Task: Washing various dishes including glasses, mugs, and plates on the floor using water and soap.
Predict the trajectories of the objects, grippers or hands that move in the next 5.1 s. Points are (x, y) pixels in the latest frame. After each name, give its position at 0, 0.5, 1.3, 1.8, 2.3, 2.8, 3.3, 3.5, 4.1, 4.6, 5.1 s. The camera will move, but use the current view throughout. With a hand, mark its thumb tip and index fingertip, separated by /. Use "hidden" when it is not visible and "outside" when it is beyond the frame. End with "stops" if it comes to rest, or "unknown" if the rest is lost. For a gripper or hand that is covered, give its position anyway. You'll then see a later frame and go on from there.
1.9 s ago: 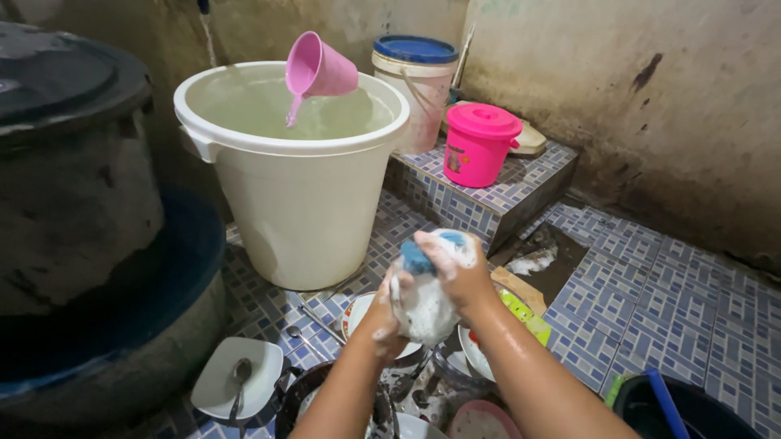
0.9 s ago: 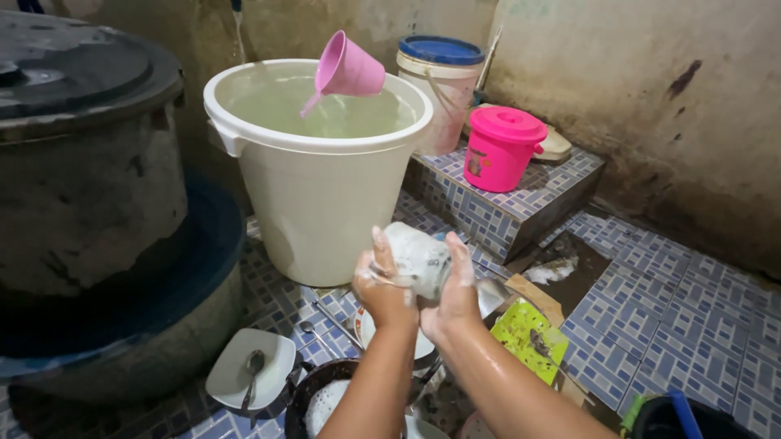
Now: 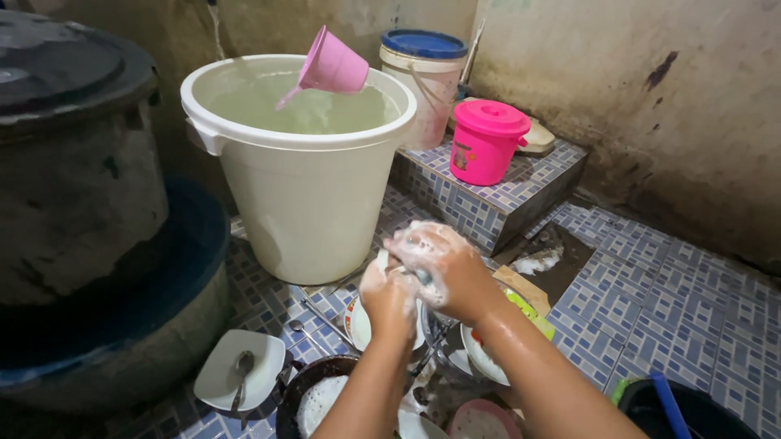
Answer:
clear glass mug: (409, 271) (415, 273) (416, 291) (436, 308) (491, 344) (500, 364) (490, 380) (487, 340) (192, 380) outside outside
blue sponge: (422, 276) (425, 260) (419, 260) (442, 258) (516, 362) (524, 366) (483, 427) stops
left hand: (404, 260)/(406, 250) (416, 270)/(418, 277) (393, 251)/(399, 265) (448, 283)/(427, 274) (504, 325)/(483, 311) (497, 335)/(481, 329) (497, 360)/(467, 346) (488, 324)/(477, 300) (194, 344)/(207, 326) outside outside
right hand: (410, 279)/(388, 240) (406, 256)/(420, 263) (447, 232)/(428, 247) (457, 270)/(461, 258) (497, 348)/(493, 347) (516, 342)/(510, 346) (509, 344)/(498, 356) (495, 301)/(480, 327) (239, 321)/(233, 311) outside outside

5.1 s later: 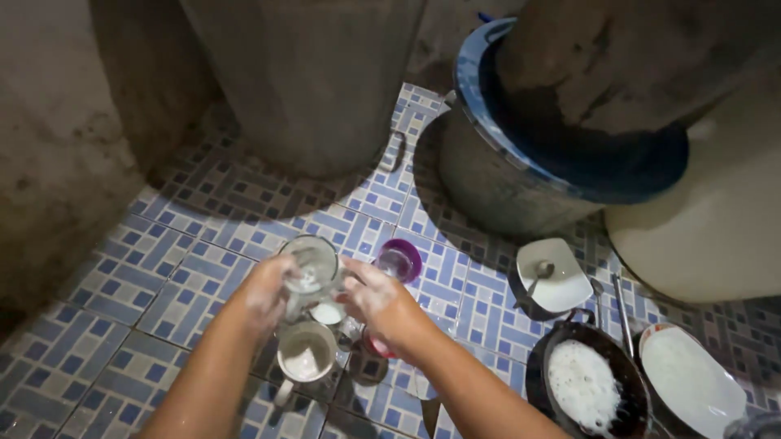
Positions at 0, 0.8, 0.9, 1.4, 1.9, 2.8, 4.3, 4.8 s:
clear glass mug: (309, 271) (335, 288) (333, 282) (359, 279) hidden hidden hidden hidden
left hand: (301, 269)/(318, 246) (319, 278)/(323, 271) (315, 271)/(320, 266) (448, 252)/(446, 242) outside outside outside outside
right hand: (347, 284)/(339, 265) (346, 290)/(353, 284) (345, 294)/(346, 284) (457, 277)/(452, 245) outside outside outside outside

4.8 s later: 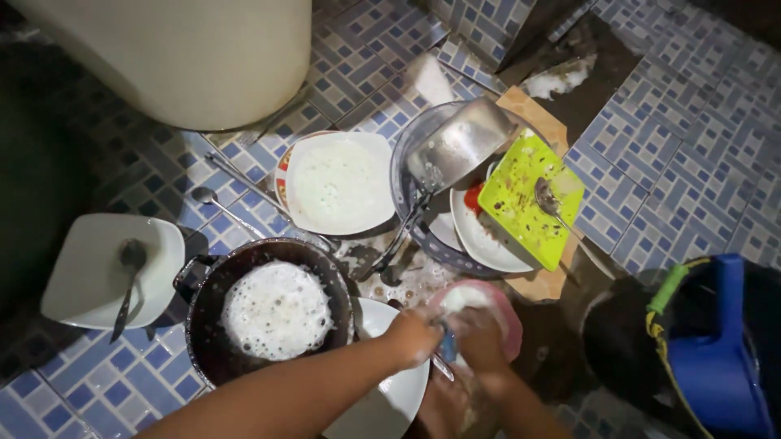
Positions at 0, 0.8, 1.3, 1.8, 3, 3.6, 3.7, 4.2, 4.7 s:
blue sponge: (447, 341) (422, 322) (443, 316) (532, 134) hidden (353, 163) (362, 218) (375, 218) (396, 218)
white square plate: (376, 380) (371, 382) (399, 359) (431, 221) (430, 183) (438, 192) (388, 175) stops
left hand: (442, 330)/(445, 316) (393, 336)/(401, 307) (396, 312)/(392, 271) (365, 224)/(383, 222) (343, 198)/(341, 182) (351, 190)/(353, 166) (312, 180)/(325, 172) (329, 196)/(328, 177) (317, 168)/(325, 144)
right hand: (456, 331)/(458, 319) (425, 327)/(427, 302) (435, 335)/(438, 320) (490, 142)/(501, 134) (347, 162)/(346, 106) (360, 184)/(369, 139) (382, 241)/(359, 207) (375, 248)/(366, 204) (403, 235)/(397, 181)

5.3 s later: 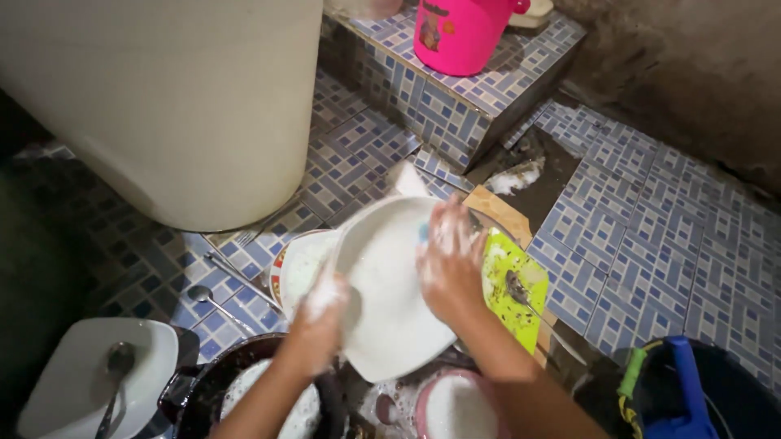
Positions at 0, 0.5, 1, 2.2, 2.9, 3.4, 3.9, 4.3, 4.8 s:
blue sponge: (425, 232) (422, 267) hidden hidden hidden (467, 248) (378, 300) (271, 364) outside
white square plate: (393, 287) (391, 296) (370, 272) (369, 253) (434, 269) (376, 282) (354, 259) (301, 307) outside
left hand: (338, 292)/(340, 277) (331, 278)/(340, 261) (283, 243)/(307, 246) (305, 259)/(317, 240) (371, 328)/(386, 312) (315, 281)/(318, 260) (273, 286)/(302, 283) (172, 344)/(233, 345) outside
right hand: (417, 258)/(431, 217) (422, 283)/(432, 241) (374, 369)/(343, 328) (431, 279)/(437, 241) (495, 204)/(438, 216) (440, 251)/(458, 232) (321, 359)/(307, 318) (207, 381)/(199, 282) outside

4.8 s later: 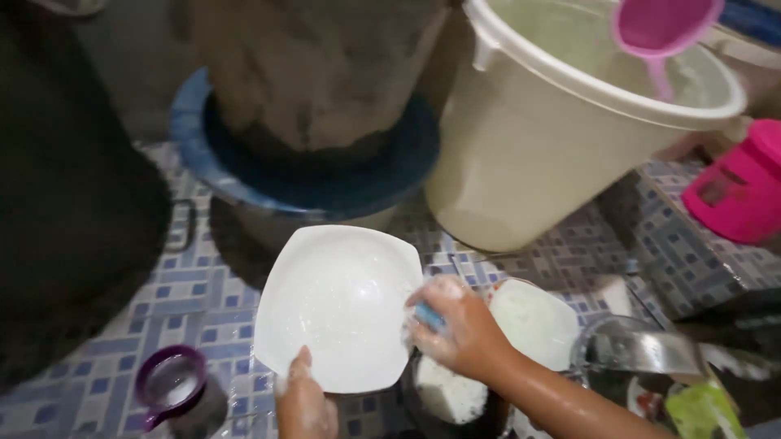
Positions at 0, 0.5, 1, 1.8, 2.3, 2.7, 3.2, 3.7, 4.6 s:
blue sponge: (428, 317) (347, 360) (307, 409) outside outside outside stops
white square plate: (339, 307) (272, 352) (243, 340) (271, 323) stops
white square plate: (535, 323) (535, 323) (535, 323) (535, 323) (535, 323) (535, 323) (521, 321) (513, 329) (566, 296)
left hand: (304, 351)/(308, 342) (264, 390)/(256, 387) (243, 395)/(250, 392) outside outside (545, 361)/(542, 356) (489, 328)/(476, 321) (473, 335)/(462, 330) (542, 301)/(542, 318)
right hand: (412, 340)/(405, 318) (326, 366)/(333, 351) (296, 391)/(298, 359) outside outside (595, 399)/(583, 399) (543, 332)/(546, 328) (537, 367)/(540, 365) (586, 306)/(589, 309)

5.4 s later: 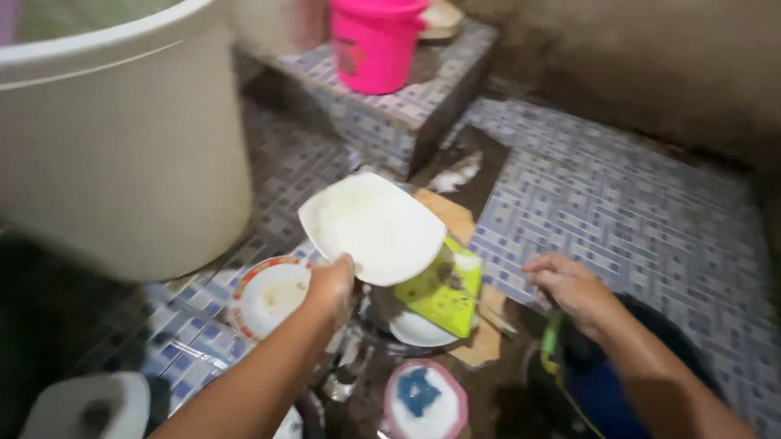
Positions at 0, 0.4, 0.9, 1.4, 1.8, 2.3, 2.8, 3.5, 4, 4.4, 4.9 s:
white square plate: (372, 228) (515, 273) (510, 279) (529, 278) (503, 263) (497, 259) (496, 256) (520, 271) (492, 238) (386, 306) (353, 365)
blue water dipper: (604, 393) (604, 393) (604, 393) (611, 359) (610, 348) (677, 233) (652, 197) (688, 316) (623, 369) stops
left hand: (348, 255)/(358, 256) (495, 285)/(507, 288) (492, 301)/(492, 289) (515, 306)/(502, 280) (496, 293)/(484, 272) (501, 290)/(500, 273) (511, 277)/(518, 268) (530, 286)/(491, 276) (477, 267)/(461, 237) (364, 325)/(366, 300) (308, 366)/(307, 361)
right hand: (526, 278)/(519, 273) (593, 292)/(586, 281) (602, 357)/(589, 338) (579, 385)/(593, 390) (585, 385)/(604, 411) (587, 272)/(592, 269) (564, 248)/(569, 245) (613, 310)/(611, 313) (526, 280)/(514, 279) (437, 341)/(425, 362) (425, 394)/(429, 395)

